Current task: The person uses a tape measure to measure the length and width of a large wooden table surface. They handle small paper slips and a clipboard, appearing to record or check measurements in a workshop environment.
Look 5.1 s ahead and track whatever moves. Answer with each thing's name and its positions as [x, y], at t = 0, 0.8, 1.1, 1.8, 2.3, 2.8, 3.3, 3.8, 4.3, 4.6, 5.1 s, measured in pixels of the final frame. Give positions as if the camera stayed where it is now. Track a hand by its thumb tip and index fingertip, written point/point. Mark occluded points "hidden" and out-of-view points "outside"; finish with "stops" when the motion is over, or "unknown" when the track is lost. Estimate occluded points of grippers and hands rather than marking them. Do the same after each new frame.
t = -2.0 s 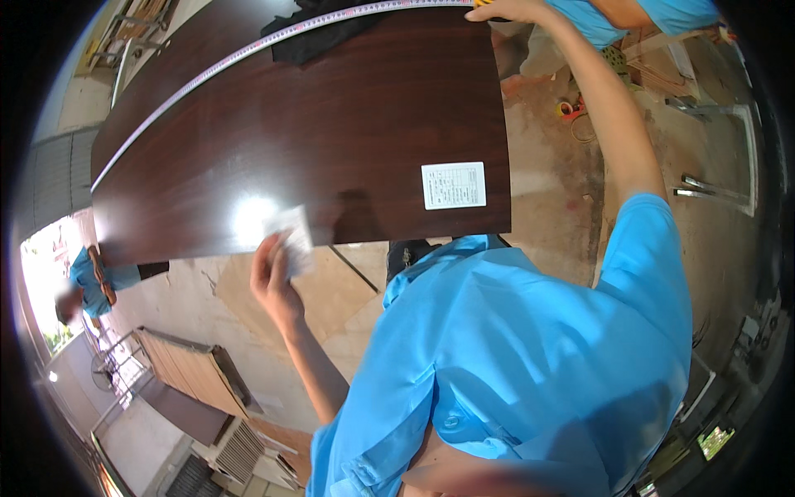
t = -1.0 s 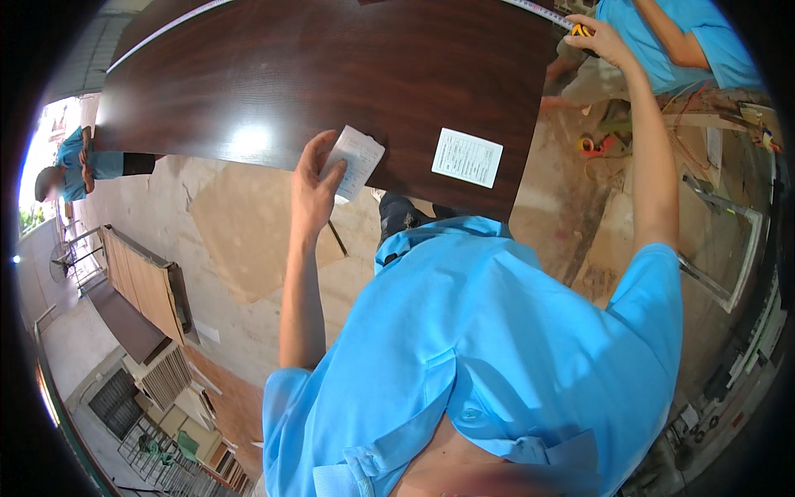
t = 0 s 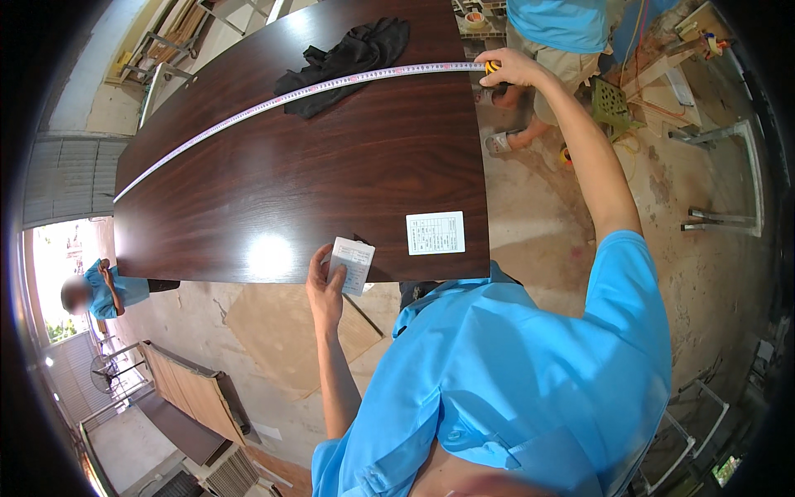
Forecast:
stack of white paper slips: [350, 265] [350, 265] [351, 265] [352, 264] [352, 265] [353, 264] [354, 264] [359, 259] stops
left hand: [343, 269]/[330, 246] [342, 267]/[332, 247] [342, 267]/[333, 247] [343, 265]/[335, 247] [344, 265]/[335, 247] [345, 266]/[336, 248] [345, 265]/[336, 245] [350, 263]/[338, 244] stops

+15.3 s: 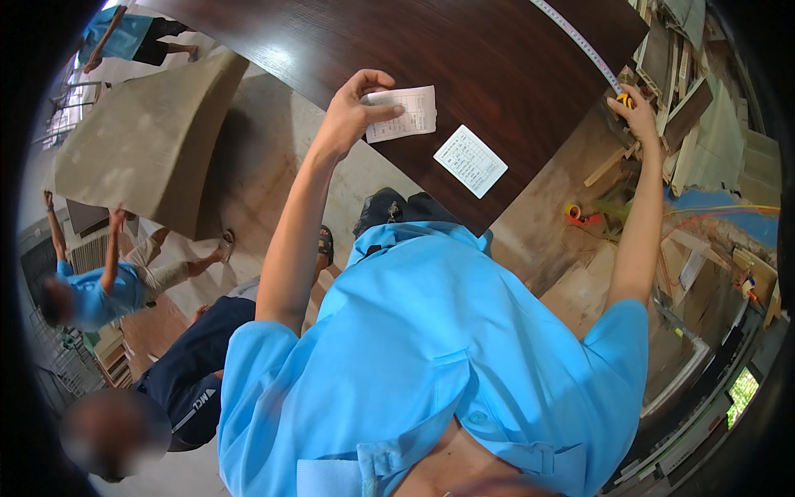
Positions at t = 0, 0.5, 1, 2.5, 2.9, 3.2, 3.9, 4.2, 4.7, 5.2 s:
yellow and black tape measure: [625, 101] [627, 93] [617, 83] [602, 243] [595, 242] [611, 231] [607, 199] [597, 211] [515, 255] [501, 247]
stack of white paper slips: [401, 113] [347, 171] [363, 235] [430, 11] [411, 14] [408, 32] [561, 203] [569, 228] [503, 277] [496, 265]
left hand: [400, 112]/[390, 84] [346, 166]/[325, 146] [350, 231]/[340, 220] outside outside [401, 0]/[418, 8] [568, 149]/[566, 158] [578, 182]/[577, 196] [496, 252]/[492, 254] [486, 244]/[477, 244]
right hand: [609, 99]/[618, 86] [609, 92]/[618, 81] [604, 83]/[614, 82] [592, 243]/[582, 234] [583, 239]/[577, 231] [592, 229]/[583, 219] [596, 200]/[589, 198] [588, 204]/[583, 205] [513, 248]/[510, 252] [496, 247]/[496, 248]

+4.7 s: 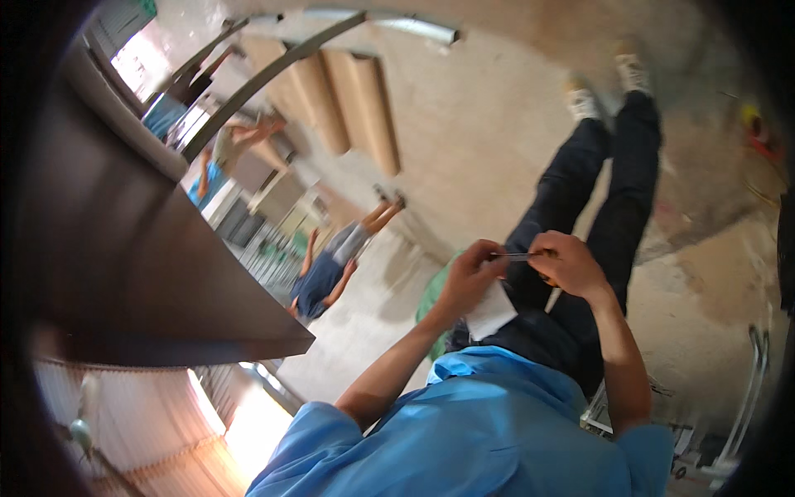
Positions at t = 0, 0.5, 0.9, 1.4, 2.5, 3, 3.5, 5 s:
yellow and black tape measure: [547, 263] [545, 230] [558, 276] outside [107, 259] hidden hidden hidden
stack of white paper slips: [489, 311] [498, 282] [485, 323] [412, 399] [340, 341] [185, 360] [157, 378] [202, 413]
left hand: [503, 261]/[504, 257] [503, 234]/[497, 228] [507, 279]/[499, 264] [386, 378]/[389, 357] [302, 322]/[304, 309] [150, 292]/[156, 269] [122, 287]/[132, 257] [136, 289]/[150, 262]
right hand: [534, 259]/[536, 259] [536, 229]/[541, 230] [547, 271]/[553, 262] [579, 453]/[609, 420] [114, 258]/[123, 227] unknown

